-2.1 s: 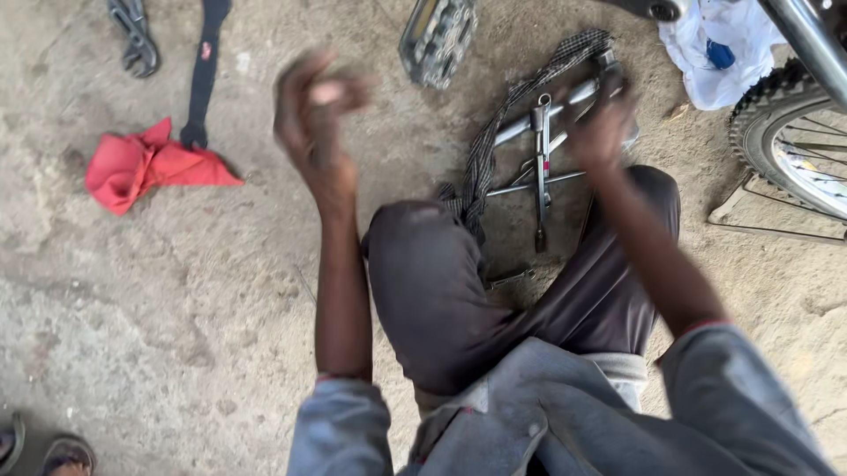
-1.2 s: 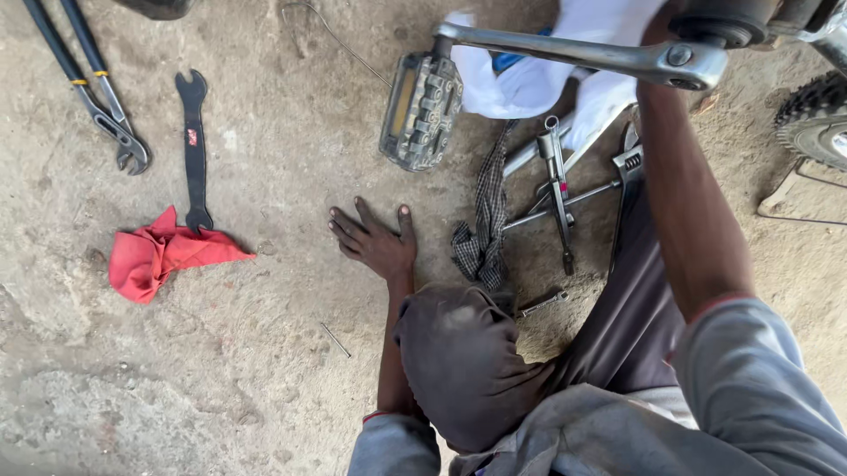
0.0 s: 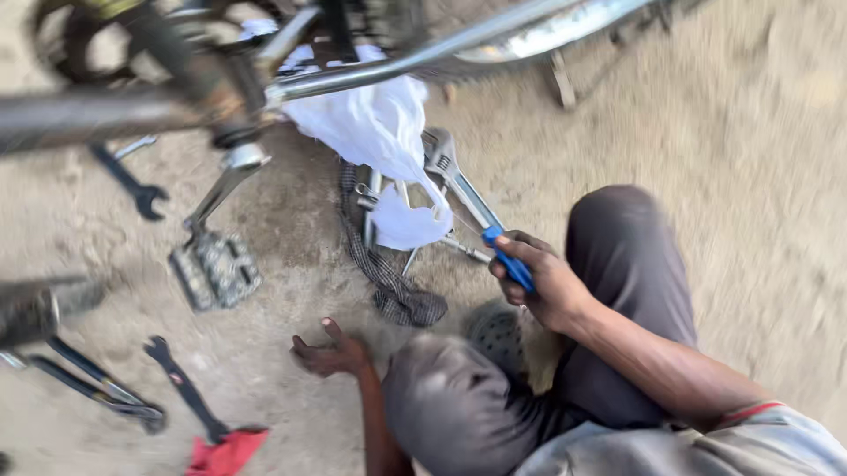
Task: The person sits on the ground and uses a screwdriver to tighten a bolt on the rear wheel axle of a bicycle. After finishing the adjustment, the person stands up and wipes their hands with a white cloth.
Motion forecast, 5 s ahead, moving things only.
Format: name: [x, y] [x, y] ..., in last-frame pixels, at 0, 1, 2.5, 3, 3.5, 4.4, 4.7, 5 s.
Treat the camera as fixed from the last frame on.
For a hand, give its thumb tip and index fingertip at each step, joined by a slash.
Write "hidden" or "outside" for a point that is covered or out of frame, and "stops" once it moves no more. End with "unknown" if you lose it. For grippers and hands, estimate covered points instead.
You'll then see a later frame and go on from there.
blue-handled screwdriver: [487, 231] outside outside outside outside outside outside outside
left hand: [329, 315]/[300, 327] [639, 92]/[675, 52] [653, 96]/[667, 62] [641, 94]/[655, 59] [645, 92]/[668, 57] [633, 88]/[663, 51] [634, 87]/[671, 46] [632, 93]/[660, 52]
right hand: [505, 244]/[497, 250] [776, 181]/[752, 166] [747, 172]/[720, 162] [729, 166]/[707, 162] [732, 172]/[718, 164] [755, 160]/[729, 165] [746, 163]/[724, 161] [735, 166]/[713, 170]

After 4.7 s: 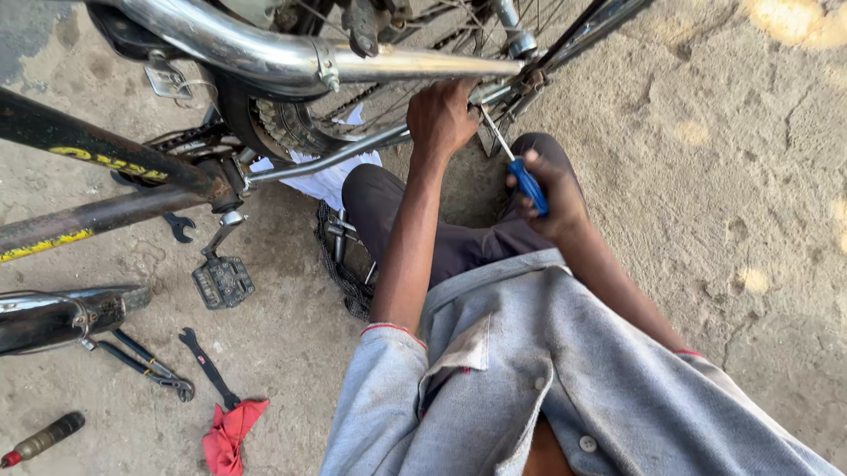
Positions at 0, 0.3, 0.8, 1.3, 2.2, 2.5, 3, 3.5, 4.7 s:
left hand: [460, 108]/[475, 72] [462, 111]/[471, 77] [478, 111]/[478, 80] [470, 111]/[475, 80] [472, 119]/[471, 97] [455, 107]/[470, 99] stops

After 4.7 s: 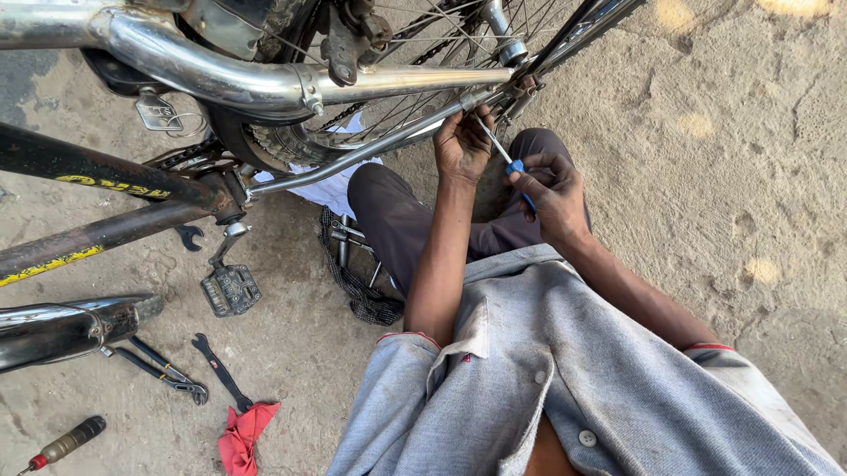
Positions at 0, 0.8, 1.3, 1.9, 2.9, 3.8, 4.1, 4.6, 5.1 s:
left hand: [454, 108]/[468, 102] [456, 106]/[467, 98] [457, 105]/[468, 98] [457, 105]/[467, 96] [457, 101]/[468, 92] [456, 99]/[469, 92] stops
right hand: [516, 174]/[521, 165] [512, 169]/[507, 167] [522, 164]/[515, 170] [517, 160]/[507, 169] [519, 157]/[519, 157] [519, 160]/[526, 151] [516, 158]/[520, 150] [532, 152]/[517, 156] [526, 152]/[516, 158]

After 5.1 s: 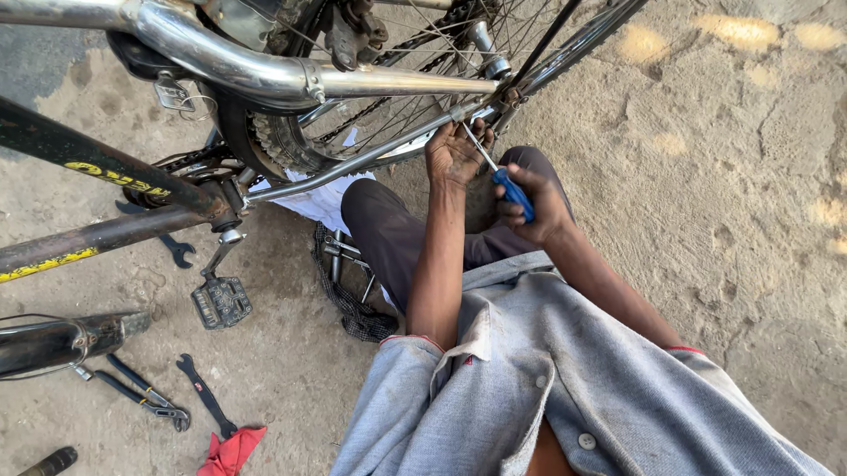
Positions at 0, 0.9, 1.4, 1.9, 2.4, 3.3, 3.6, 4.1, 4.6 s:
blue-handled screwdriver: [498, 171] [497, 168] [499, 168] [513, 148] [503, 149] [481, 153] [487, 171] [495, 164] [487, 168]
left hand: [447, 117]/[459, 111] [446, 120]/[457, 116] [447, 122]/[461, 116] [464, 120]/[449, 100] [471, 126]/[455, 101] [450, 136]/[453, 100] [457, 145]/[452, 117] [459, 140]/[450, 119] [443, 143]/[448, 118]
right hand: [511, 169]/[502, 175] [496, 178]/[505, 169] [500, 178]/[509, 161] [522, 164]/[518, 138] [506, 166]/[505, 141] [479, 181]/[486, 146] [477, 176]/[484, 165] [492, 172]/[502, 160] [481, 176]/[489, 155]

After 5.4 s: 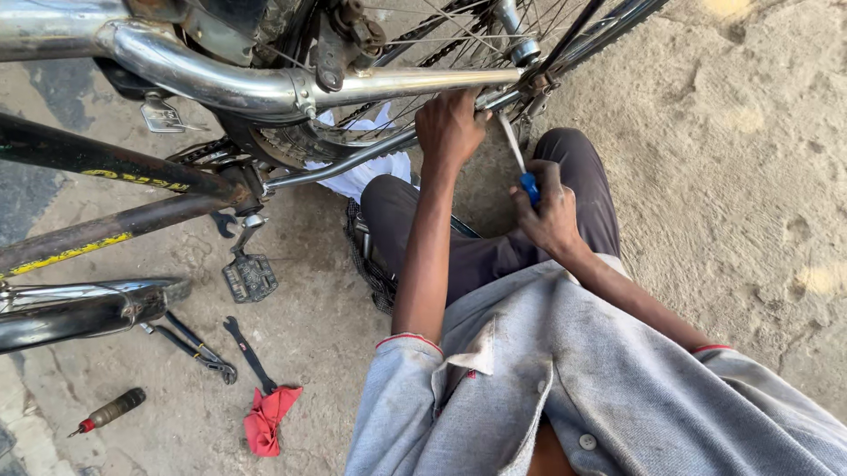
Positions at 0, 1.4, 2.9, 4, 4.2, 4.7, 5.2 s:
blue-handled screwdriver: [523, 171] [511, 166] [505, 168] [510, 164] stops
left hand: [486, 113]/[477, 84] [466, 116]/[473, 88] [472, 109]/[472, 81] [462, 111]/[468, 77] [463, 115]/[467, 81] [458, 112]/[466, 78] [466, 115]/[469, 81]
right hand: [515, 185]/[531, 163] [509, 180]/[518, 166] [503, 174]/[504, 178] [518, 161]/[508, 177] [506, 169]/[516, 177] [502, 171]/[520, 160] [510, 177]/[523, 160]

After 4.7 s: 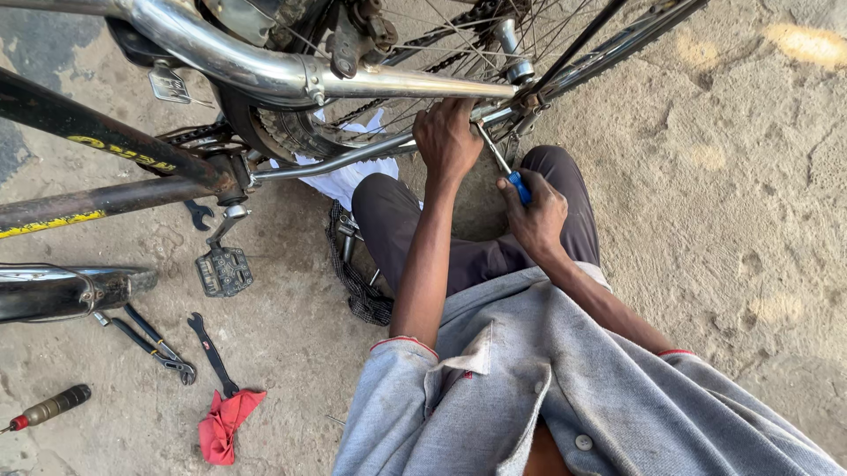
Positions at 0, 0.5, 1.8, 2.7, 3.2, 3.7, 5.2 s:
left hand: [460, 125]/[470, 94] [466, 129]/[473, 97] [463, 128]/[471, 102] [464, 125]/[475, 98] [465, 121]/[477, 91] [455, 125]/[470, 118] [468, 121]/[484, 116]
right hand: [500, 184]/[516, 175] [508, 190]/[521, 175] [510, 182]/[509, 188] [511, 183]/[496, 197] [515, 176]/[506, 192] [498, 189]/[503, 193] [497, 194]/[499, 201]

